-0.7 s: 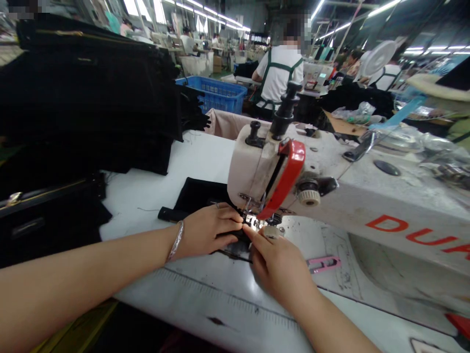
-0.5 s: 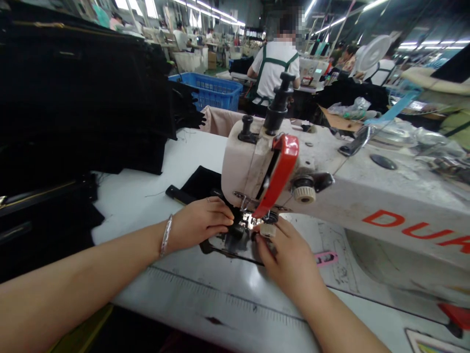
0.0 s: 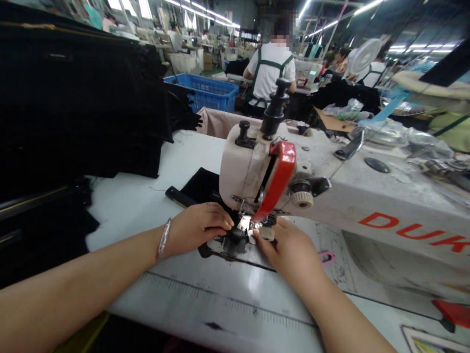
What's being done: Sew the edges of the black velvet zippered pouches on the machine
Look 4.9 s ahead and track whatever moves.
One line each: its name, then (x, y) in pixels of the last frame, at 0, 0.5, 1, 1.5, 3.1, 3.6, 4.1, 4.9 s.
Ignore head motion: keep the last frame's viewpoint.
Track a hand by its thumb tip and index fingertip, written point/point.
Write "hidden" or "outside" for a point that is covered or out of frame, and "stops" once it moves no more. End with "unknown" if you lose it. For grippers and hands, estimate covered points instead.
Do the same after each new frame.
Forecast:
black velvet zippered pouch: (203, 199) (197, 206) (199, 199) (199, 200) hidden hidden hidden hidden
black velvet zippered pouch: (35, 231) (35, 231) (35, 231) (35, 231) (35, 231) (33, 249) hidden outside
left hand: (226, 230)/(231, 229) (237, 234)/(237, 237) (237, 223)/(238, 226) (237, 224)/(238, 225) unknown
right hand: (259, 233)/(266, 239) (248, 244)/(241, 242) (252, 237)/(241, 231) (252, 239)/(241, 228) unknown

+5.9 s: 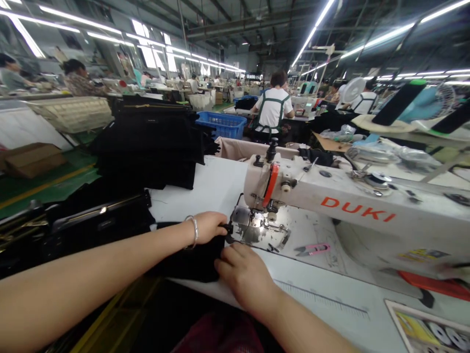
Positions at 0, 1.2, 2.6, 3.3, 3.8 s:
black velvet zippered pouch: (191, 255) (222, 221) (223, 220) (223, 216) (224, 215)
left hand: (227, 231)/(223, 233) (243, 228)/(254, 221) (239, 230)/(249, 225) (247, 238)/(254, 235) (246, 242)/(252, 244)
right hand: (222, 269)/(217, 269) (252, 241)/(244, 241) (251, 251)/(252, 256) (253, 251)/(249, 252) (257, 251)/(252, 251)

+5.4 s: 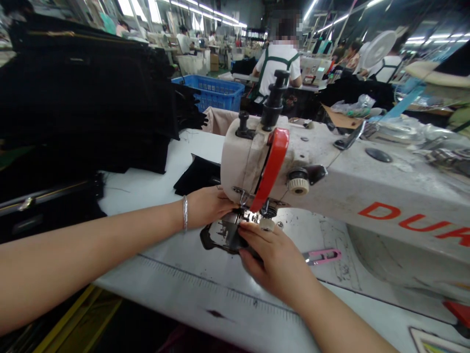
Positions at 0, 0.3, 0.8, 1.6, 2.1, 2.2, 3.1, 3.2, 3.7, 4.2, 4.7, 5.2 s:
black velvet zippered pouch: (208, 183) (191, 262) (195, 269) (198, 255) (203, 255) (203, 255) (208, 236) (210, 230) (216, 207) (221, 189) (220, 184) (189, 228)
right hand: (245, 251)/(237, 234) (245, 252)/(234, 234) (241, 267)/(225, 250) (216, 328)/(215, 312) (222, 335)/(212, 328) (222, 336)/(213, 329) (228, 317)/(218, 295) (230, 310)/(220, 286) (240, 273)/(231, 255) (247, 248)/(241, 229) (247, 246)/(239, 229) (247, 247)/(237, 232)

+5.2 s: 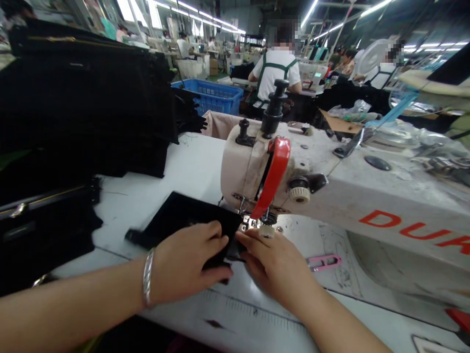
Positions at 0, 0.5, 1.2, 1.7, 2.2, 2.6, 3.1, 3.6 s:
black velvet zippered pouch: (187, 233) (192, 245) (193, 234) (201, 210) (202, 200) (200, 202) (203, 197) (199, 197)
right hand: (246, 253)/(236, 237) (248, 255)/(235, 250) (251, 255)/(235, 248) (254, 249)/(241, 231) (255, 236)/(265, 246) (249, 240)/(240, 237) (253, 237)/(242, 228) (252, 237)/(240, 228)

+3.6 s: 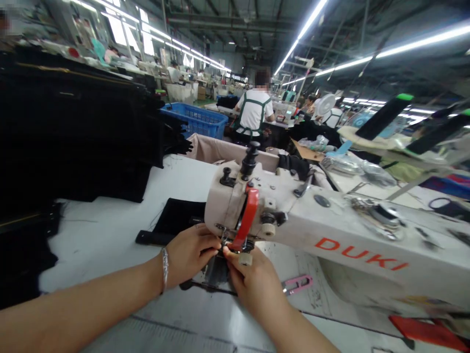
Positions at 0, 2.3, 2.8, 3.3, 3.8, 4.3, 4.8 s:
black velvet zippered pouch: (22, 255) hidden (20, 266) outside outside outside outside
right hand: (232, 263)/(221, 254) (362, 210)/(366, 188) unknown

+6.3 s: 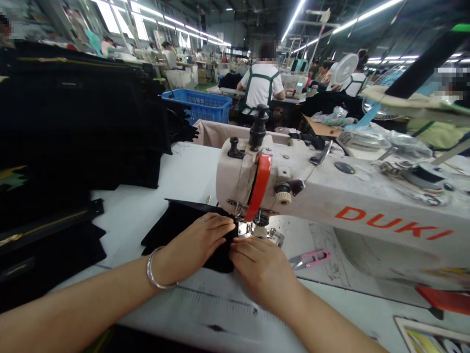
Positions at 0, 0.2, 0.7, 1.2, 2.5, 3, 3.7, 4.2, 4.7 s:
black velvet zippered pouch: (191, 233) (192, 234) (191, 232) (194, 231) (196, 221) (198, 215) (201, 197) (199, 199) (188, 283)
left hand: (226, 239)/(241, 233) (226, 238)/(240, 232) (222, 282)/(236, 246) (222, 254)/(233, 245) (225, 257)/(235, 255) (227, 248)/(235, 251) (234, 221)/(235, 220) (234, 224)/(236, 224) (227, 247)/(240, 236)
right hand: (237, 259)/(226, 259) (238, 257)/(227, 258) (262, 266)/(241, 263) (240, 273)/(237, 264) (243, 267)/(237, 269) (243, 267)/(233, 254) (245, 260)/(234, 242) stops

